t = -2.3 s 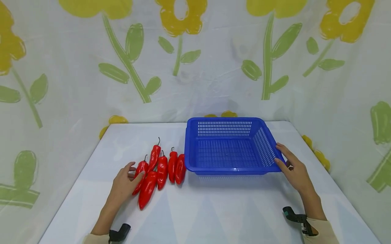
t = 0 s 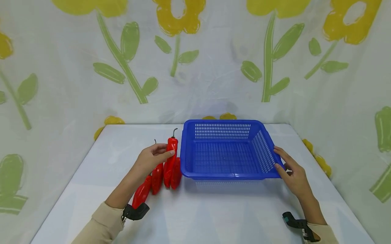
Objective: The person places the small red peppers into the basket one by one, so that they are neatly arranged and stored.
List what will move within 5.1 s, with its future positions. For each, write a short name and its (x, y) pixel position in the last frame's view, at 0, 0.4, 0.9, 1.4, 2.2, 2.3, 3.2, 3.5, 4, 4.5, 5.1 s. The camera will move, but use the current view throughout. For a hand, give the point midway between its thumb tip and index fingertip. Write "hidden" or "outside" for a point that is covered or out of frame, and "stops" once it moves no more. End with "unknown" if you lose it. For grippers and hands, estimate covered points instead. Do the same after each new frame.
small red pepper: (171, 154) (184, 149) (202, 144) (218, 141) (238, 144) (240, 145) (246, 150) (249, 155) (253, 156) stops
left hand: (168, 149) (182, 143) (199, 138) (217, 135) (237, 139) (239, 139) (246, 147) (248, 151) (244, 148) (246, 145) (228, 136)

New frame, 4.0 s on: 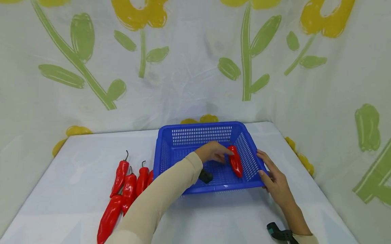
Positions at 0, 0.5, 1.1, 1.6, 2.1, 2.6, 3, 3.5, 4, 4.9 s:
left hand: (226, 153) (227, 150) (206, 143) (181, 146) (165, 153) (152, 155) (134, 152) (113, 152) (111, 156) (112, 167)

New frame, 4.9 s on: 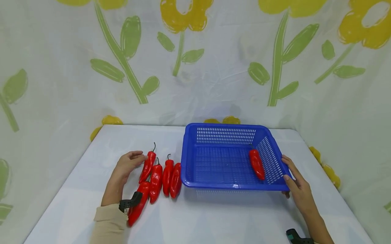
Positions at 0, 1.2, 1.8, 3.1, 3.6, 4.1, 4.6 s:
small red pepper: (147, 166) (146, 164) (147, 155) (178, 149) (191, 149) (201, 150) (210, 152)
left hand: (142, 155) (143, 159) (143, 149) (173, 142) (186, 142) (196, 143) (206, 145)

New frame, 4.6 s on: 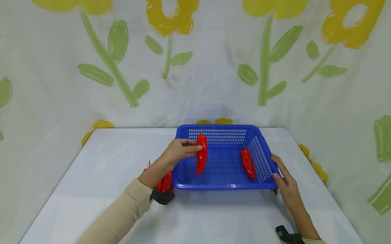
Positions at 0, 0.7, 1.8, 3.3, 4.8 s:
small red pepper: (202, 153) (209, 153) (228, 159) (236, 164) (235, 164)
left hand: (198, 146) (205, 147) (226, 154) (232, 157) (211, 145)

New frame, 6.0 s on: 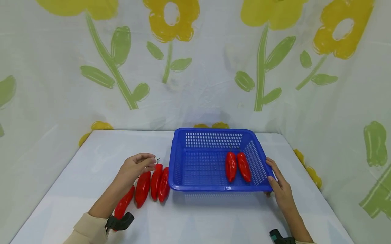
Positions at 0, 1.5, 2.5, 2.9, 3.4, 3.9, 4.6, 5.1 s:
small red pepper: (124, 204) (124, 204) (122, 205) (128, 191) (144, 180) (156, 170) (170, 160) (182, 157)
left hand: (152, 158) (121, 186) (122, 195) (127, 182) (142, 169) (154, 158) (170, 151) (182, 148)

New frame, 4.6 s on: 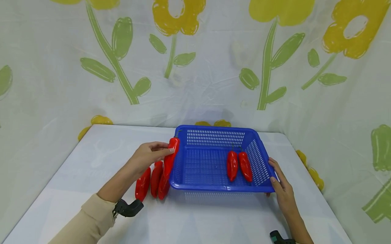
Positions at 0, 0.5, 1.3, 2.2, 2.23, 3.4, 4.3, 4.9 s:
small red pepper: (170, 158) (182, 156) (195, 155) (207, 160) (207, 160) (220, 161) (223, 165) (222, 164)
left hand: (169, 149) (182, 147) (194, 146) (205, 152) (205, 152) (218, 153) (217, 154) (215, 137)

